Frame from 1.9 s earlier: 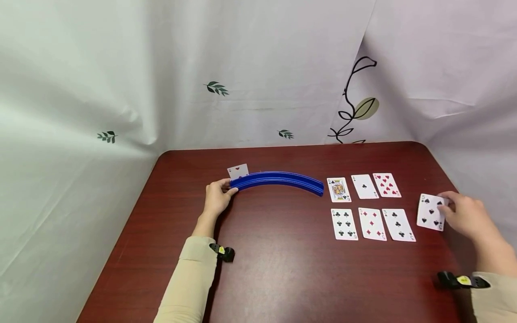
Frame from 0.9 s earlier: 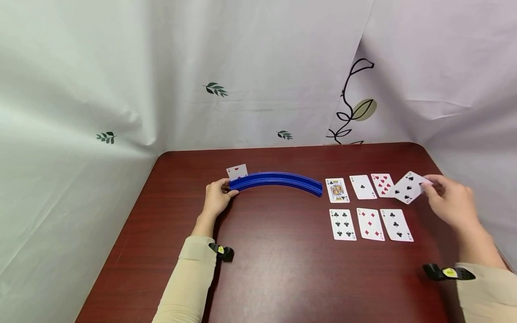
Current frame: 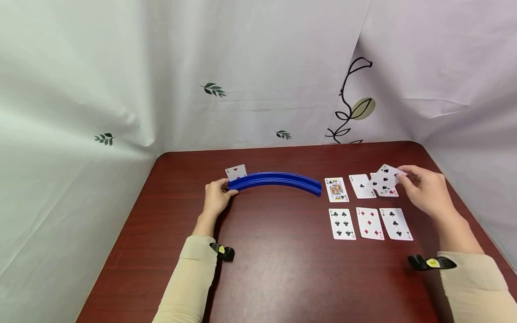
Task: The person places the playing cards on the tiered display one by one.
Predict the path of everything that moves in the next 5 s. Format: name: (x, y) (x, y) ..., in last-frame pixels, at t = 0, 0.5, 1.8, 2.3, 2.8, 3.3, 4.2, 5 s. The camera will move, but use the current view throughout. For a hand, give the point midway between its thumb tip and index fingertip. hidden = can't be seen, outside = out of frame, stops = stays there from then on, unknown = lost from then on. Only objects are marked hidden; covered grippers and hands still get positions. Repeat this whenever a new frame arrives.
five of spades playing card: (385, 180) (378, 175) (342, 168) (331, 169) (319, 170) (306, 174) (288, 178) (271, 183)
right hand: (400, 173) (392, 169) (352, 161) (341, 162) (327, 164) (313, 167) (293, 172) (275, 179)

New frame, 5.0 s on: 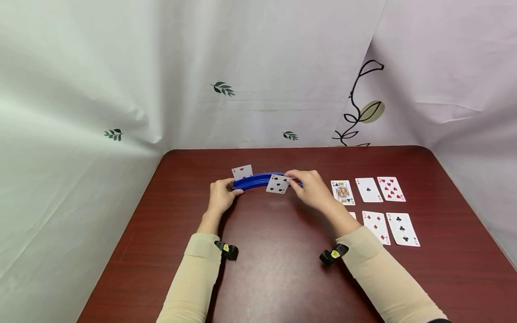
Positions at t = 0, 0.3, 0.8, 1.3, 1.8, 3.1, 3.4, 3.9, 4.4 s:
five of spades playing card: (278, 184) (274, 185) (268, 184) (260, 183) (257, 183) (251, 182) (249, 182) stops
right hand: (282, 179) (278, 180) (270, 179) (262, 178) (260, 178) (252, 177) stops

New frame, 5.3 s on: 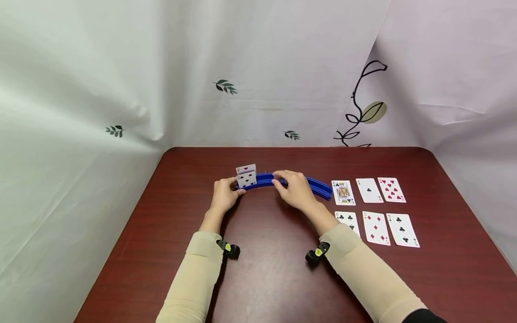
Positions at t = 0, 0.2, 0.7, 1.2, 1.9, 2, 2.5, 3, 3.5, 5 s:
right hand: (269, 179) (274, 178) (283, 176) (295, 175) (308, 172) (310, 172) (319, 173) (330, 171) (342, 171) (375, 174)

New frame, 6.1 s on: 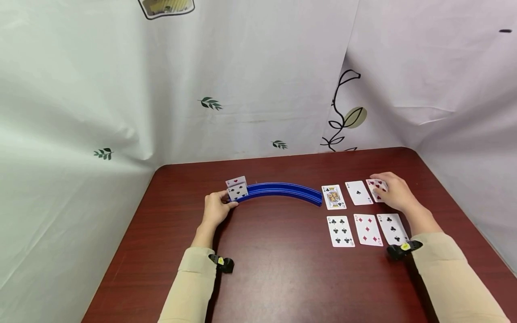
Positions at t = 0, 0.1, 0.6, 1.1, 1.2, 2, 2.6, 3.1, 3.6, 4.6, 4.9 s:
nine of hearts playing card: (379, 190) (379, 190) (380, 189) (381, 189) (383, 189) (387, 188) (380, 173) (366, 174) (358, 175) (338, 172) (329, 171)
right hand: (373, 184) (373, 184) (377, 189) (378, 188) (380, 188) (392, 178) (390, 167) (376, 169) (367, 168) (346, 165) (336, 166)

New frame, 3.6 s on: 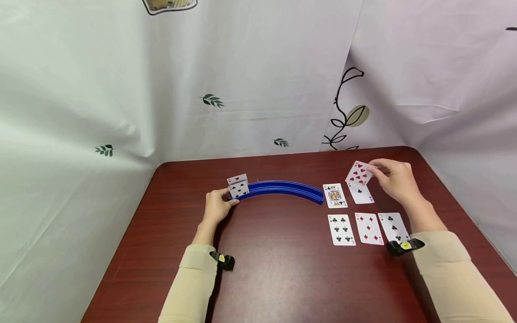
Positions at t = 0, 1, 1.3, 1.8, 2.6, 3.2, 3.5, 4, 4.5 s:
nine of hearts playing card: (360, 174) (340, 171) (331, 170) (323, 170) (314, 167) (308, 168) (304, 170) (296, 172) (287, 172)
right hand: (369, 167) (348, 164) (338, 164) (330, 163) (321, 162) (313, 163) (308, 164) (300, 166) (291, 166)

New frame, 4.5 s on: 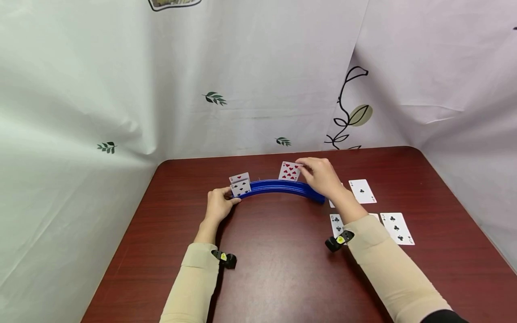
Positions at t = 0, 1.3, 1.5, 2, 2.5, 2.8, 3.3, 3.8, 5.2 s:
nine of hearts playing card: (290, 171) (274, 173) (273, 174) (267, 175) stops
right hand: (294, 165) (276, 166) (274, 166) (268, 166) (268, 166) (275, 168) (284, 172) (291, 175) (311, 181)

